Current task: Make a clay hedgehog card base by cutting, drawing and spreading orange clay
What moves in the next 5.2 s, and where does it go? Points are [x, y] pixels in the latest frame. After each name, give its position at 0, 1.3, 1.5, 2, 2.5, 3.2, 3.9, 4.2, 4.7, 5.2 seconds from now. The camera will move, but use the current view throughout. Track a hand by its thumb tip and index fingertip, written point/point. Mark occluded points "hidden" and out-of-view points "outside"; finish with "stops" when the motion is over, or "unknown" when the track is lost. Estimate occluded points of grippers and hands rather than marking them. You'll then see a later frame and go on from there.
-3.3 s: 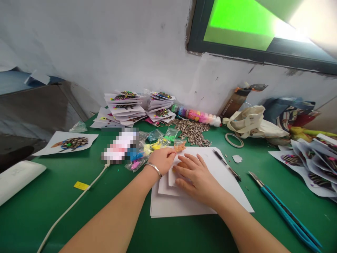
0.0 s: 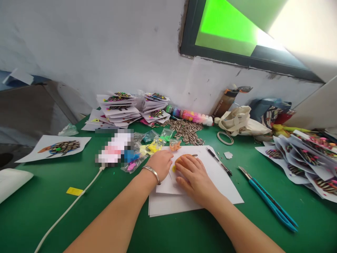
white card with orange and yellow clay: [185, 166] [186, 166] [186, 164] [186, 163] [186, 161] stops
left hand: [171, 161]/[174, 157] [172, 161]/[173, 164] [170, 161]/[173, 165] [170, 161]/[172, 164] [171, 161]/[173, 163] stops
right hand: [179, 178]/[175, 168] [177, 176]/[174, 167] [176, 179]/[173, 169] [175, 183]/[171, 172] [177, 183]/[174, 172] [181, 178]/[179, 169] [180, 175]/[176, 163] [180, 176]/[176, 166] [178, 172]/[175, 163] [189, 163]/[185, 157]

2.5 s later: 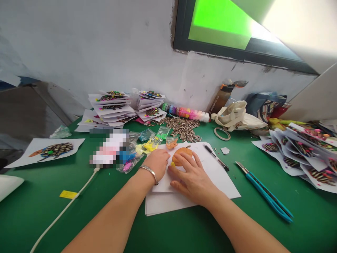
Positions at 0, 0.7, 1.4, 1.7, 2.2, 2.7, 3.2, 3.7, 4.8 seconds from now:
single sunflower seed: [188, 147] [188, 147] [188, 147] [188, 147] [188, 147] [188, 147] [188, 147] [188, 147] [194, 158]
right hand: [173, 181]/[170, 170] [178, 176]/[176, 167] [176, 173]/[173, 161] [176, 174]/[173, 164] [174, 170]/[172, 161] [185, 161]/[182, 154] [190, 172]/[184, 167] [195, 151]/[190, 154] [196, 157]/[192, 157]

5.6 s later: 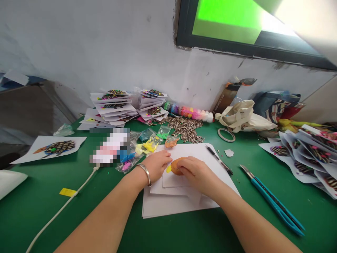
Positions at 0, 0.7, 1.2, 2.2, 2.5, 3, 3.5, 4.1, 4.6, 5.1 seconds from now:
left hand: [169, 162]/[173, 165] [171, 163]/[175, 167] [170, 163]/[175, 166] [168, 163]/[176, 164] [168, 163]/[176, 165] [169, 163]/[175, 165] [168, 163]/[175, 164] [173, 165]/[177, 164] [172, 162]/[177, 158] [173, 161]/[177, 158]
right hand: [184, 168]/[177, 175] [176, 169]/[174, 174] [178, 168]/[176, 173] [177, 164]/[178, 172] [178, 165]/[178, 172] [176, 165]/[177, 172] [177, 165]/[178, 172] [185, 158]/[181, 159] stops

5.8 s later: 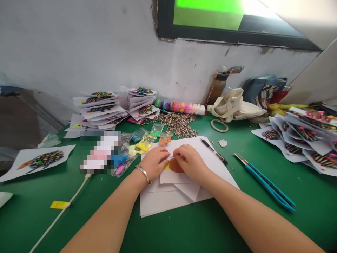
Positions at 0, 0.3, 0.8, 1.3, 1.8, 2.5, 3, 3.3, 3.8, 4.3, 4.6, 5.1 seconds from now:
single sunflower seed: [173, 157] hidden hidden hidden hidden [177, 156] [182, 152] [183, 150] [186, 148] hidden hidden hidden
right hand: [179, 155]/[174, 158] [174, 162]/[171, 168] [169, 166]/[167, 170] [169, 166]/[167, 170] [169, 166]/[168, 170] [183, 153]/[179, 157] [188, 150]/[184, 153] [189, 148]/[185, 151] [191, 147]/[187, 149] [172, 165]/[171, 170] stops

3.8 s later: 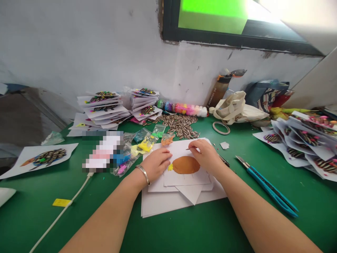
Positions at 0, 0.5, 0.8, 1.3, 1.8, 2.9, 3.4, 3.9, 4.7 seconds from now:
right hand: [193, 148]/[189, 150] [174, 166]/[173, 170] [173, 167]/[172, 171] [174, 168]/[172, 172] [178, 163]/[176, 168] [193, 149]/[188, 151] [195, 148]/[190, 150] [179, 167]/[173, 172] [177, 168]/[170, 173]

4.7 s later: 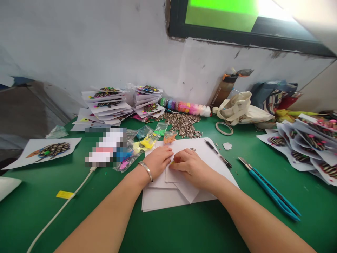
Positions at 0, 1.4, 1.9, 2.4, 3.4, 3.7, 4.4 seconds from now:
right hand: [179, 167]/[171, 171] [181, 167]/[173, 171] [199, 147]/[194, 149] [197, 148]/[193, 148] [175, 164]/[172, 168] [175, 165]/[172, 168] [180, 159]/[178, 168]

